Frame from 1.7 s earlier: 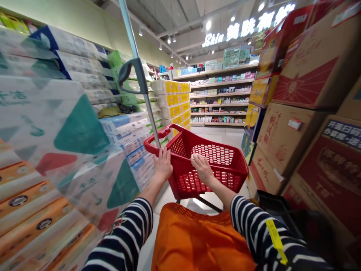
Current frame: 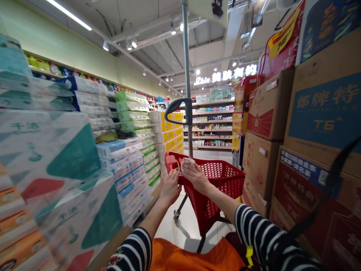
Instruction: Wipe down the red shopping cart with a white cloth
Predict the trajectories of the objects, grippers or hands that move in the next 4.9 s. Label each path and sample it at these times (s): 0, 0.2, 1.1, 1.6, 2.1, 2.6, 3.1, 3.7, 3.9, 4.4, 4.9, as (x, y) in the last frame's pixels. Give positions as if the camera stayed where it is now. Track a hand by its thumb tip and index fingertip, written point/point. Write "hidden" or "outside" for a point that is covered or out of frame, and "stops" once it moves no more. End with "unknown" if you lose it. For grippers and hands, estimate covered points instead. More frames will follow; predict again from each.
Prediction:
red shopping cart: (206, 182) (207, 183) (205, 182) (209, 185) (205, 181) (200, 180) (197, 185) (196, 185) (197, 186) (195, 184) (194, 184)
white cloth: (187, 163) (188, 156) (196, 170) (199, 176) (218, 175) (217, 169) (211, 170) (210, 173) (195, 171) (211, 169) (208, 169)
left hand: (179, 184)/(180, 172) (179, 182)/(179, 171) (188, 181)/(185, 173) (185, 183)/(183, 172) (204, 183)/(199, 173) (188, 179)/(182, 169) (177, 183)/(173, 172) (178, 183)/(174, 172) (178, 182)/(175, 173) (181, 184)/(178, 173) (180, 186)/(178, 172)
right hand: (188, 175)/(181, 171) (189, 167)/(182, 162) (195, 179)/(190, 171) (191, 185)/(188, 175) (213, 183)/(207, 173) (211, 175)/(207, 166) (207, 174)/(203, 166) (208, 180)/(203, 170) (192, 180)/(188, 173) (207, 175)/(203, 166) (207, 173)/(203, 165)

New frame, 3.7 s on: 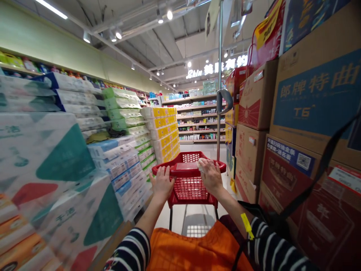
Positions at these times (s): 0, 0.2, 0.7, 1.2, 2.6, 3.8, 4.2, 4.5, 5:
white cloth: (202, 164) (189, 163) (204, 161) (201, 161) (204, 160) (178, 167) (172, 171) (180, 176) (191, 179)
left hand: (173, 176)/(169, 167) (173, 175)/(170, 167) (176, 178)/(173, 167) (175, 179)/(172, 166) (203, 168)/(204, 161) (174, 165)/(176, 161) (170, 168)/(172, 166) (175, 172)/(178, 170) (185, 173)/(190, 170)
right hand: (201, 171)/(196, 163) (186, 173)/(182, 166) (200, 166)/(196, 158) (200, 165)/(196, 158) (208, 170)/(206, 157) (208, 169)/(206, 159) (211, 166)/(210, 159) (208, 166)/(209, 158) (201, 169)/(199, 162)

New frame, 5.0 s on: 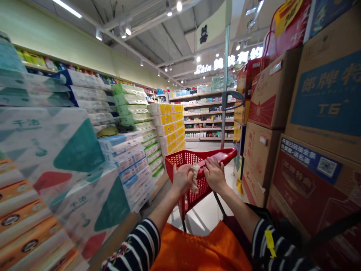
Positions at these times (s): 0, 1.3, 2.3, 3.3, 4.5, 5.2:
red shopping cart: (193, 172) (189, 173) (186, 181) (183, 179) (185, 176) (184, 180)
white cloth: (195, 177) (202, 174) (176, 184) (164, 187) (179, 179) (220, 149)
left hand: (189, 171)/(194, 168) (198, 169)/(200, 167) (173, 182)/(175, 177) (162, 186)/(164, 181) (178, 185)/(175, 172) (175, 182)/(173, 173)
right hand: (206, 167)/(204, 160) (214, 171)/(212, 163) (210, 178)/(206, 171) (199, 177)/(197, 173) (180, 183)/(178, 178) (221, 155)/(218, 148)

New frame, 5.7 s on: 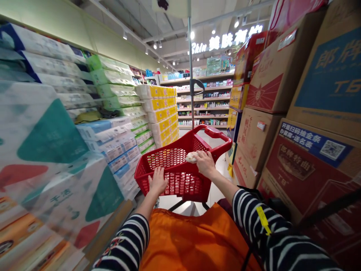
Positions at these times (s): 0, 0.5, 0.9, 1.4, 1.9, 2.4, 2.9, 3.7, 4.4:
white cloth: (192, 157) (182, 162) (203, 150) (197, 153) (184, 161) (159, 177) (138, 178) (158, 190) (163, 180)
left hand: (165, 179)/(163, 168) (164, 180)/(164, 168) (163, 180)/(163, 167) (162, 180)/(163, 167) (162, 178)/(163, 165) (162, 177)/(163, 175) (136, 206)/(134, 198) (145, 206)/(144, 191) (158, 201)/(158, 186)
right hand: (198, 160)/(193, 156) (191, 163)/(184, 159) (208, 152)/(205, 148) (205, 154)/(200, 150) (191, 162)/(185, 157) (166, 186)/(158, 177) (145, 184)/(136, 184) (159, 195)/(152, 194) (170, 186)/(162, 184)

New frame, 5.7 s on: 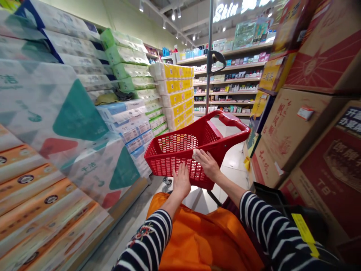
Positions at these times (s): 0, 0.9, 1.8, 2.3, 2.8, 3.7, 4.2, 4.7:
white cloth: (196, 154) (211, 168) (199, 148) (184, 164) (175, 170) (149, 156) (159, 163) (176, 171)
left hand: (187, 180)/(187, 166) (204, 178)/(207, 164) (186, 174)/(186, 160) (178, 176)/(180, 163) (165, 180)/(165, 166) (148, 181)/(145, 167) (155, 180)/(154, 165) (167, 178)/(168, 164)
right hand: (201, 164)/(193, 159) (220, 174)/(210, 168) (204, 160)/(196, 155) (188, 171)/(181, 167) (177, 176)/(172, 174) (152, 167)/(147, 164) (165, 170)/(158, 167) (178, 175)/(172, 173)

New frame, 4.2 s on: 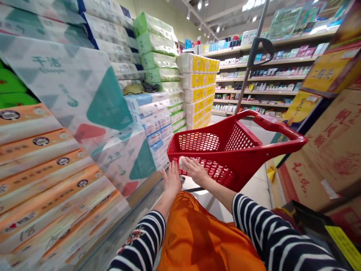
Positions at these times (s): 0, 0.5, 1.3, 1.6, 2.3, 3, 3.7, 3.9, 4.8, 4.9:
red shopping cart: (217, 151) (217, 151) (217, 151) (217, 151) (218, 156) (224, 155) (230, 153) (230, 151) stops
white cloth: (183, 162) (200, 173) (222, 156) (220, 172) (297, 134) (262, 140) (236, 152) (223, 159) (240, 158) (226, 161)
left hand: (177, 179)/(177, 163) (191, 180)/(193, 164) (211, 176)/(211, 161) (213, 181)/(216, 166) (207, 167)/(206, 153) (216, 171)/(216, 155) (207, 180)/(206, 162) (212, 182)/(210, 164) (210, 183)/(208, 165) (214, 185)/(213, 167)
right hand: (189, 171)/(182, 166) (202, 178)/(195, 174) (228, 166)/(219, 159) (223, 180)/(216, 174) (305, 144)/(293, 132) (272, 143)/(262, 137) (241, 158)/(232, 152) (230, 166)/(222, 159) (243, 170)/(239, 155) (229, 172)/(229, 158)

